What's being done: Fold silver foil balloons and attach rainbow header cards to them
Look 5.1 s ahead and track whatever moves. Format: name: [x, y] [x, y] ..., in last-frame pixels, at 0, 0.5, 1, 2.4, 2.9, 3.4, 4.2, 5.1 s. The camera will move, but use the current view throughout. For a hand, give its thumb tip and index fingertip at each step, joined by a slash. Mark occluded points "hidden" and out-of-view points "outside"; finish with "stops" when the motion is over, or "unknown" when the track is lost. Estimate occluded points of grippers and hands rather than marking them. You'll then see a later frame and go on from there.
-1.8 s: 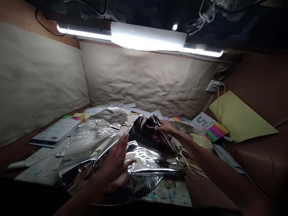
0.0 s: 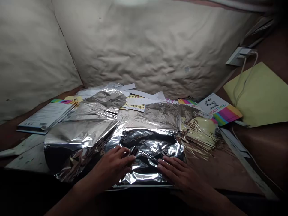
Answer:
silver foil balloon: [146, 161] [148, 145] [148, 140] [149, 167] [146, 168] [143, 149] [144, 146] [142, 150]
right hand: [173, 192]/[160, 169] [167, 140]/[172, 150] [167, 139]/[164, 133] [170, 197]/[156, 163] [162, 187]/[148, 181] [154, 163]/[150, 162] [152, 157]/[153, 137] [151, 150]/[151, 139]

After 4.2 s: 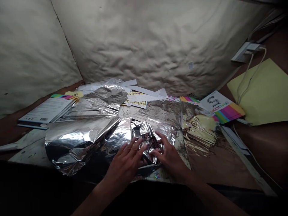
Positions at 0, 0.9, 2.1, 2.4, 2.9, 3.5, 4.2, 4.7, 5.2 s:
silver foil balloon: [146, 143] [144, 147] [143, 148] [153, 134] [155, 129] stops
rainbow header card sleeve: hidden hidden hidden hidden [146, 95] [148, 72] [126, 97] [131, 103] [129, 113]
left hand: [142, 165]/[145, 148] [133, 150]/[125, 133] [138, 160]/[140, 137] [133, 131]/[138, 118] [134, 120]/[131, 111] [135, 112]/[127, 100] [120, 104]/[129, 96] [134, 113]/[140, 105] [137, 127]/[140, 102]
right hand: [153, 154]/[155, 134] [153, 147]/[153, 136] [143, 157]/[142, 137] [151, 139]/[152, 127] [140, 109]/[140, 109] [161, 82]/[160, 83] [156, 100]/[152, 101] [143, 104]/[143, 102] [141, 112]/[137, 111]

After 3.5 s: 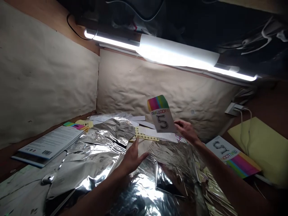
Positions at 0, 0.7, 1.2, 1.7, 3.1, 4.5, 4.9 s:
rainbow header card sleeve: [161, 114] [142, 136] [145, 143] [144, 155] [139, 170] [147, 154] [160, 182]
left hand: [147, 153]/[139, 137] [135, 143]/[145, 135] [147, 155]/[154, 146] [149, 174]/[156, 144] [140, 197]/[152, 157] [160, 174]/[155, 139] [164, 163]/[157, 140]
right hand: [173, 125]/[171, 125] [173, 144]/[168, 145] [159, 147]/[158, 144] [159, 158]/[152, 154] [173, 195]/[163, 183] [165, 155]/[175, 138] [174, 164]/[175, 138]

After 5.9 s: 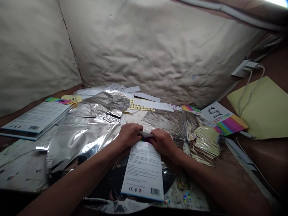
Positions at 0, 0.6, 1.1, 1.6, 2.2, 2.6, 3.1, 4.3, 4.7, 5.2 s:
rainbow header card sleeve: [144, 167] [146, 167] [145, 168] [143, 171] [142, 170] [142, 159] [139, 169] [143, 157] [145, 139] [34, 111]
left hand: [140, 136]/[140, 134] [146, 138]/[147, 140] [145, 141]/[149, 141] [146, 140]/[147, 142] [141, 141]/[143, 133] [147, 132]/[145, 122] [150, 144]/[147, 140] [150, 127]/[148, 132] [145, 126]/[142, 118] [29, 100]/[28, 91]
right hand: [152, 138]/[152, 138] [151, 138]/[149, 134] [151, 145]/[150, 143] [152, 145]/[152, 146] [147, 146]/[148, 146] [149, 139]/[148, 127] [153, 142]/[150, 140] [163, 122]/[159, 132] [162, 122]/[157, 126] [152, 131]/[149, 127]

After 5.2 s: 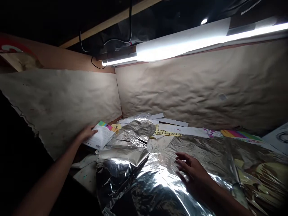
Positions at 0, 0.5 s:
left hand: [100, 129]/[100, 124] [113, 136]/[115, 130]

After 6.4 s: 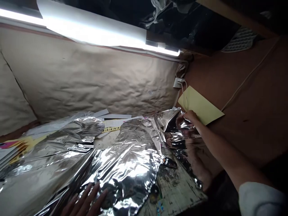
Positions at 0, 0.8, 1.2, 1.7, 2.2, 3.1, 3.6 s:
gold-tinted foil balloon: [182, 141] [188, 159] [194, 161] [194, 160] [191, 157] [150, 137] [135, 154]
right hand: [181, 114]/[183, 113] [233, 187]/[234, 191] [224, 173]/[220, 172] [219, 175]/[210, 167] [212, 169]/[211, 170] [159, 129]/[159, 120] [149, 128]/[145, 128]

